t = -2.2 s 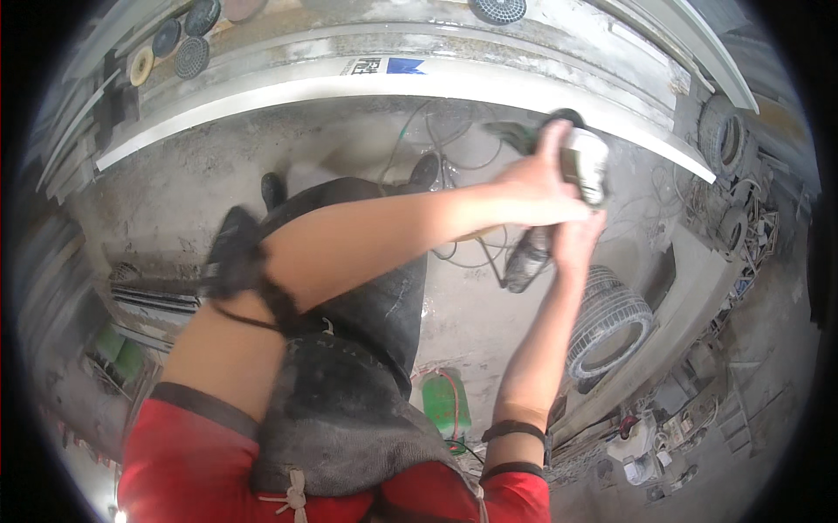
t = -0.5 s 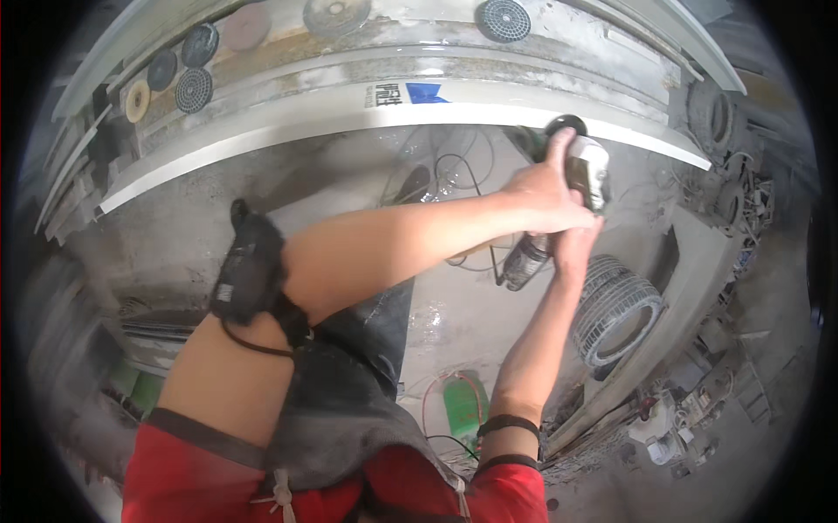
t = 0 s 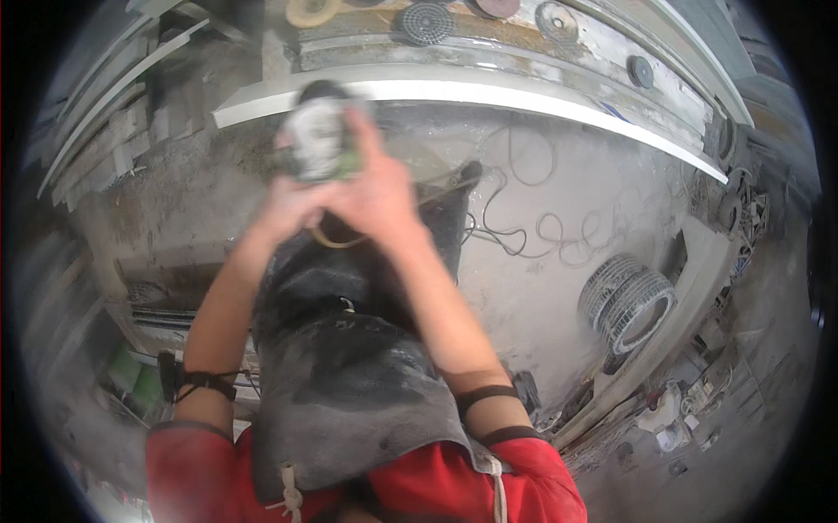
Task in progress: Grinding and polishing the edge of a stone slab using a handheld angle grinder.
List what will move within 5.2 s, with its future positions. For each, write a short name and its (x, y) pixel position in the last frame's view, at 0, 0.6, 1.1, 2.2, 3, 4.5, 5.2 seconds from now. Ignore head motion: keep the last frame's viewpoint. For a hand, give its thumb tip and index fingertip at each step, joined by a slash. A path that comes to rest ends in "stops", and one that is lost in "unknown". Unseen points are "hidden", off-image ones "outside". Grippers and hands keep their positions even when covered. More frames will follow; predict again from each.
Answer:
angle grinder: (321, 144) (599, 165) (229, 161) (397, 158) (386, 153) (370, 114) (586, 169)
long white stone slab: (511, 94) (511, 94) (511, 94) (511, 94) (511, 94) (511, 94) (491, 114)
thin yellowish water hose: (327, 241) (275, 243) (232, 246) hidden hidden (323, 234) hidden
left hand: (332, 185)/(336, 170) (609, 207)/(572, 132) (243, 208)/(241, 151) (402, 201)/(372, 122) (397, 200)/(392, 143) (381, 116)/(351, 111) (359, 112)/(385, 71)
right hand: (322, 191)/(356, 108) (588, 175)/(575, 180) (236, 201)/(257, 127) (368, 195)/(422, 134) (366, 187)/(420, 129) (355, 139)/(399, 85) (593, 176)/(596, 167)

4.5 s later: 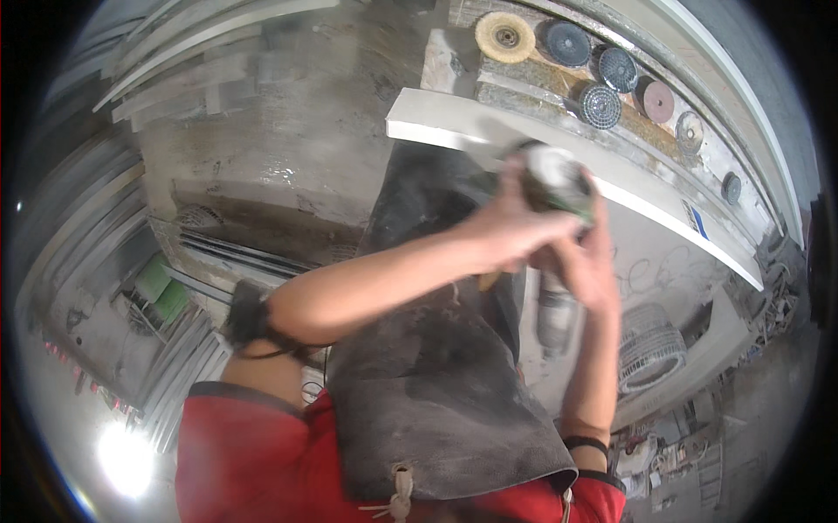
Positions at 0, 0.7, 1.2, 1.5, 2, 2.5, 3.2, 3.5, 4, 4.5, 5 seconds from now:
angle grinder: (555, 196) (669, 280) (633, 286) (567, 191) (631, 205) (627, 203) (429, 137) (586, 190) (642, 193) (604, 167) (704, 227)
long white stone slab: (609, 177) (621, 180) (645, 168) stops
thin yellowish water hose: (487, 281) hidden hidden hidden hidden hidden hidden hidden (498, 186) (445, 185) (607, 211)
left hand: (576, 222)/(527, 168) (531, 170)/(564, 141) (525, 118)/(552, 99) (502, 179)/(513, 147) (619, 236)/(618, 168) (617, 240)/(612, 154) (439, 186)/(435, 126) (587, 236)/(575, 151) (655, 214)/(604, 153) (610, 191)/(559, 147) (719, 246)/(683, 202)
right hand: (546, 225)/(580, 173) (672, 292)/(675, 279) (624, 305)/(644, 275) (541, 229)/(599, 181) (604, 234)/(651, 196) (601, 214)/(643, 188) (412, 185)/(462, 117) (557, 221)/(611, 176) (640, 211)/(656, 176) (587, 179)/(613, 146) (705, 250)/(712, 219)

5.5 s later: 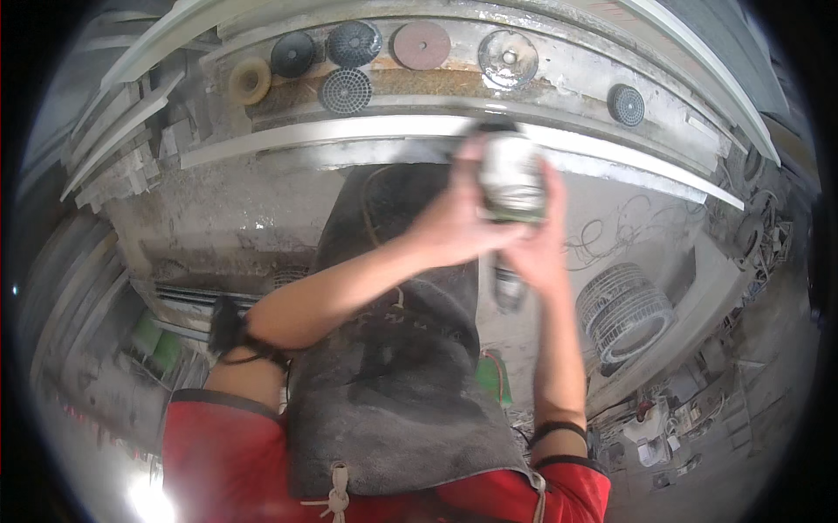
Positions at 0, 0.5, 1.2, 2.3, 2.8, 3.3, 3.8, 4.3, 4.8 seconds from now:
angle grinder: (511, 183) (421, 175) (713, 227) (726, 223) (723, 219) (698, 196) (733, 215) (724, 212) (730, 219)
thin yellowish water hose: (371, 231) hidden hidden (702, 256) (694, 261) (682, 267) (704, 268) (723, 269) hidden
left hand: (518, 226)/(481, 138) (436, 217)/(417, 162) (711, 250)/(705, 190) (723, 247)/(726, 199) (724, 247)/(722, 208) (704, 210)/(684, 189) (739, 225)/(722, 198) (732, 229)/(712, 213) (740, 237)/(704, 199)
right hand: (482, 229)/(536, 159) (444, 222)/(462, 157) (694, 223)/(698, 210) (715, 230)/(730, 216) (715, 236)/(731, 216) (706, 224)/(708, 183) (736, 230)/(735, 204) (729, 237)/(727, 201) (733, 235)/(735, 207)

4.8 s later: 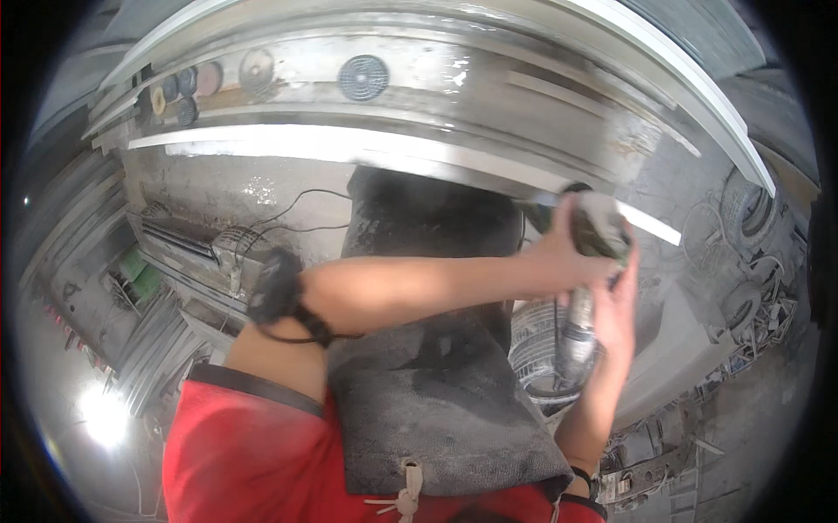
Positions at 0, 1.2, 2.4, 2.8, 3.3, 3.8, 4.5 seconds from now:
angle grinder: (596, 238) (613, 303) (605, 308) (547, 265) (541, 232) (664, 306) (642, 272)
long white stone slab: (393, 146) (351, 127) (432, 139) stops
thin yellowish water hose: hidden (425, 208) (520, 261) (461, 311) (494, 303) (543, 298) (601, 291)
left hand: (605, 271)/(554, 202) (456, 154)/(483, 123) (533, 228)/(546, 203) (516, 245)/(516, 222) (558, 247)/(508, 203) (633, 270)/(640, 249) (625, 239)/(630, 223)
right hand: (586, 263)/(618, 219) (628, 316)/(625, 294) (588, 316)/(627, 297) (531, 299)/(582, 248) (544, 259)/(570, 208) (663, 316)/(681, 298) (640, 288)/(649, 256)

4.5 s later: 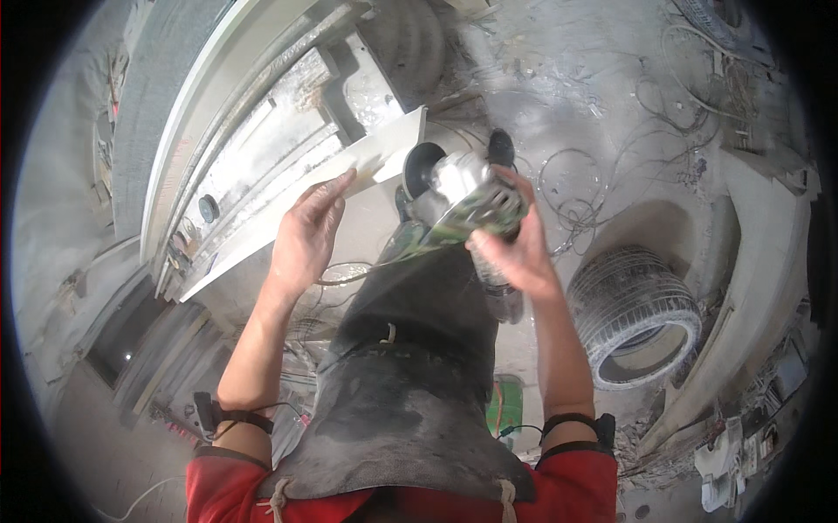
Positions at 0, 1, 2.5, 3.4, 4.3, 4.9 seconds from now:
angle grinder: (474, 207) (449, 212) (470, 211) (435, 221) (483, 197) (497, 188)
thin yellowish water hose: (340, 280) (337, 288) (355, 185) (362, 188) (374, 188) (371, 185)
left hand: (339, 203)/(349, 176) (335, 220)/(345, 192) (336, 215)/(344, 186) (338, 222)/(350, 195) stops
right hand: (470, 235)/(494, 171) (442, 248)/(484, 173) (465, 246)/(503, 181) (426, 262)/(473, 189) (479, 227)/(492, 168) (498, 201)/(499, 161)

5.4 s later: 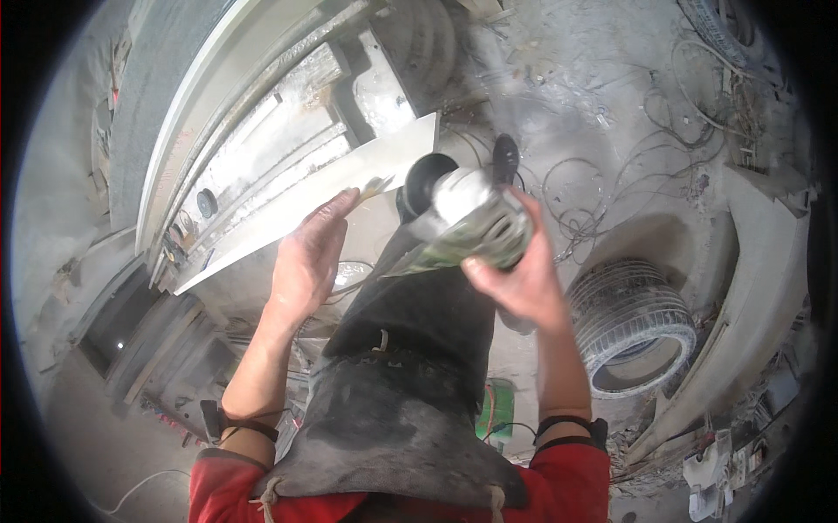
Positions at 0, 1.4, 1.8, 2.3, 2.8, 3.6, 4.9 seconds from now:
angle grinder: (471, 220) (518, 195) (451, 231) (519, 198) (528, 261) (532, 171) (413, 235)
thin yellowish water hose: (369, 192) (378, 194) (360, 200) (383, 197) (356, 255) (414, 218) hidden
left hand: (341, 226)/(354, 197) (349, 226)/(361, 199) (335, 233)/(347, 206) (351, 230)/(365, 202) (343, 279)/(358, 242) (394, 255)/(412, 217) (402, 294)/(385, 203)
right hand: (465, 260)/(498, 191) (530, 189)/(510, 188) (435, 270)/(484, 205) (530, 191)/(514, 185) (528, 283)/(554, 227) (552, 206)/(535, 137) (397, 265)/(454, 215)

